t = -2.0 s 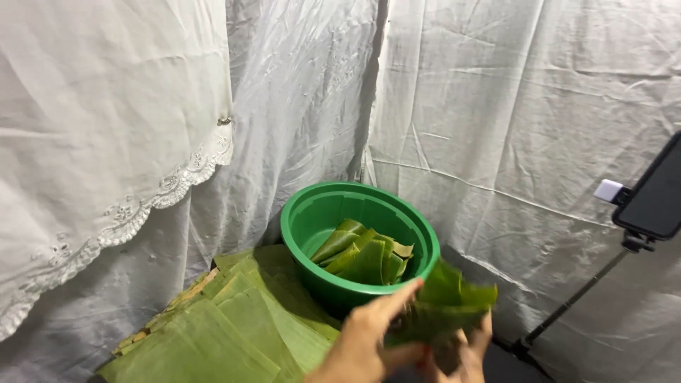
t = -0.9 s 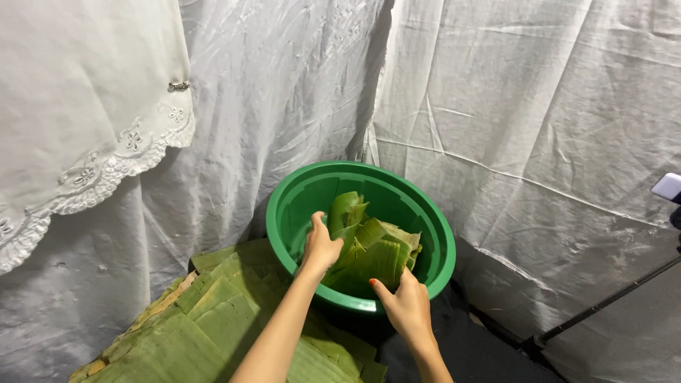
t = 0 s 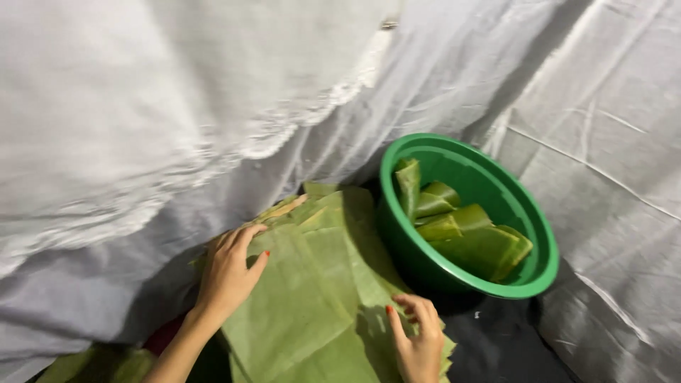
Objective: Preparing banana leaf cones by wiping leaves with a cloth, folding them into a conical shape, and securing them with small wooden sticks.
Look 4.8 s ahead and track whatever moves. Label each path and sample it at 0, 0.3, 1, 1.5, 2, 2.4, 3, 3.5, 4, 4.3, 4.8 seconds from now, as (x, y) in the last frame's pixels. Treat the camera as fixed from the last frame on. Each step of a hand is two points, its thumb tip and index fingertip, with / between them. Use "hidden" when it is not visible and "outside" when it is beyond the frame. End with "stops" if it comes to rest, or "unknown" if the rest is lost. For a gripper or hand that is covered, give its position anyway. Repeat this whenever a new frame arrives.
banana leaf piece with notched edge: (303, 319) (297, 324) (305, 339) (308, 342) outside outside outside stops
left hand: (264, 256)/(261, 226) (235, 266)/(220, 233) (221, 294)/(223, 264) (209, 314)/(234, 282) outside/(413, 381) outside outside outside outside outside outside
right hand: (390, 313)/(396, 302) (403, 366)/(416, 377) outside/(403, 377) outside outside outside outside outside outside outside outside

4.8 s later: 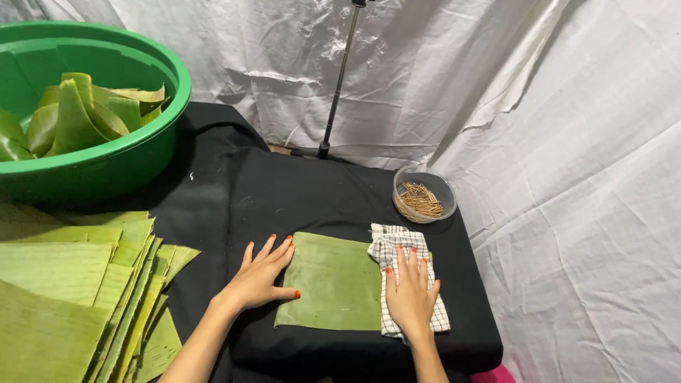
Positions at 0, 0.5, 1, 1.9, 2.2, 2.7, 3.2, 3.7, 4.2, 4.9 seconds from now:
banana leaf piece with notched edge: (354, 283) (354, 283) (354, 283) (354, 283) (354, 283) (348, 298) (344, 298) (349, 298) (366, 278) (345, 299)
white checkered cloth: (408, 279) (327, 279) (394, 289) (436, 294) (471, 302) stops
left hand: (295, 298)/(292, 248) (290, 297)/(287, 249) (288, 302)/(286, 249) (287, 302)/(287, 246) (286, 298)/(287, 247) (283, 271)/(286, 266) (278, 266)/(279, 267) (280, 258)/(285, 258) (267, 245)/(276, 233) (277, 274)/(283, 258)
right hand: (387, 273)/(399, 249) (304, 275)/(306, 246) (355, 281)/(370, 255) (444, 283)/(444, 256) (459, 287)/(464, 267) (424, 286)/(441, 269) (421, 289)/(426, 279) (440, 280)/(441, 272) (471, 278)/(473, 269) (455, 291)/(458, 280)

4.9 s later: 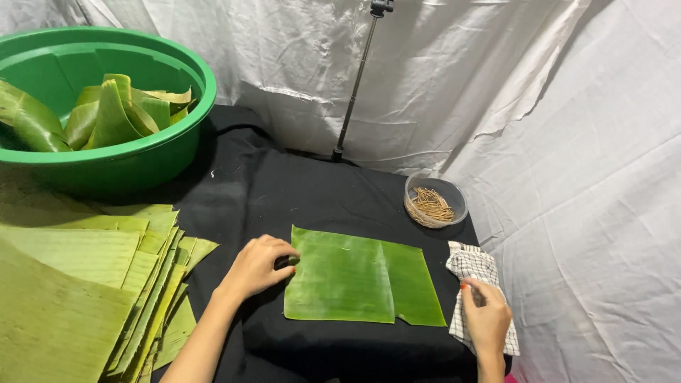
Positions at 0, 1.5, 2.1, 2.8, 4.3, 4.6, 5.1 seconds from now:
banana leaf piece with notched edge: (362, 278) (341, 276) (341, 276) (341, 276) (356, 278) (353, 273) (346, 272)
white checkered cloth: (479, 293) (350, 274) (327, 274) (374, 280) (483, 294) stops
left hand: (290, 270)/(295, 255) (295, 295)/(292, 239) (293, 297)/(291, 241) (293, 298)/(291, 242) (295, 269)/(292, 250) (294, 266)/(290, 237) (290, 262)/(295, 247)
right hand: (462, 292)/(465, 281) (335, 257)/(337, 238) (311, 260)/(316, 239) (353, 262)/(361, 238) (426, 283)/(436, 270) (409, 283)/(428, 268) (400, 290)/(426, 267)

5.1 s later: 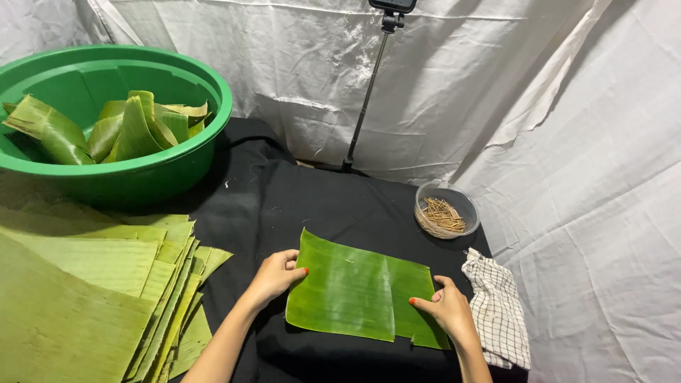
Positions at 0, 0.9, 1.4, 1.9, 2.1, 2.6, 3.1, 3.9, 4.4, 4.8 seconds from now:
banana leaf piece with notched edge: (364, 292) (358, 296) (379, 289) (384, 293) (386, 289) (391, 283) (389, 290) (379, 286) (380, 284) (378, 275)
left hand: (302, 273)/(307, 258) (303, 268)/(308, 268) (300, 263)/(305, 264) (300, 300)/(317, 291) (309, 301)/(317, 293) (320, 277)/(321, 280) (329, 268)/(341, 270) (345, 285)/(347, 265) (340, 272)/(347, 253) (342, 265)/(347, 271)
right hand: (412, 303)/(438, 280) (427, 302)/(438, 281) (463, 291)/(462, 285) (460, 294)/(455, 278) (460, 289)/(456, 275) (447, 293)/(454, 274) (423, 306)/(431, 282) (359, 337)/(395, 269) (386, 324)/(396, 279) (383, 325)/(387, 284)

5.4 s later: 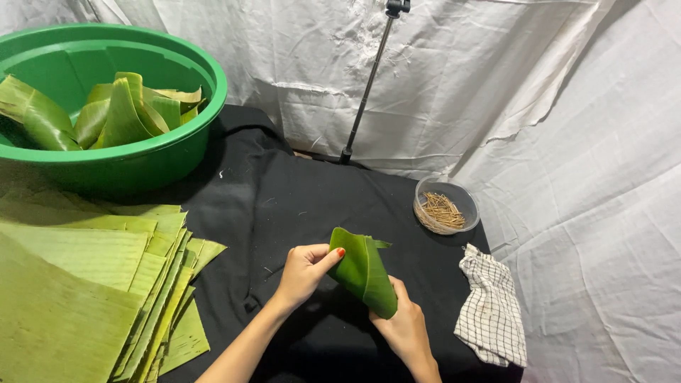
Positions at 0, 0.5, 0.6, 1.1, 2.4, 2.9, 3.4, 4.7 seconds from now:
banana leaf piece with notched edge: (364, 272) (376, 266) (376, 270) (369, 266) (347, 272) (341, 271) (339, 277) (409, 235)
left hand: (340, 250)/(334, 274) (348, 264)/(358, 263) (350, 268)/(360, 267) (355, 270)/(364, 270) (353, 299)/(353, 292) (348, 285)/(348, 282) (349, 293)/(349, 287) (411, 246)/(410, 241)
right hand: (375, 314)/(384, 278) (381, 312)/(384, 285) (379, 317)/(379, 292) (383, 315)/(380, 291) (360, 322)/(360, 300) (386, 303)/(376, 287) (393, 318)/(387, 303) (442, 224)/(444, 226)

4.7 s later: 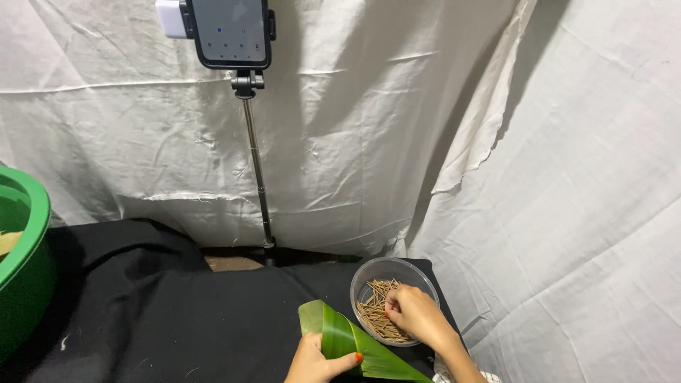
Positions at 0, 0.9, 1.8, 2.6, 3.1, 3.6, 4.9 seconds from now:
banana leaf piece with notched edge: (351, 343) (352, 342) outside outside outside outside outside
small wooden stick: hidden (386, 301) outside outside outside outside outside
left hand: (355, 359)/(354, 350) (357, 361)/(355, 352) outside outside outside outside outside
right hand: (392, 313)/(395, 315) (395, 308)/(390, 308) outside outside outside outside outside

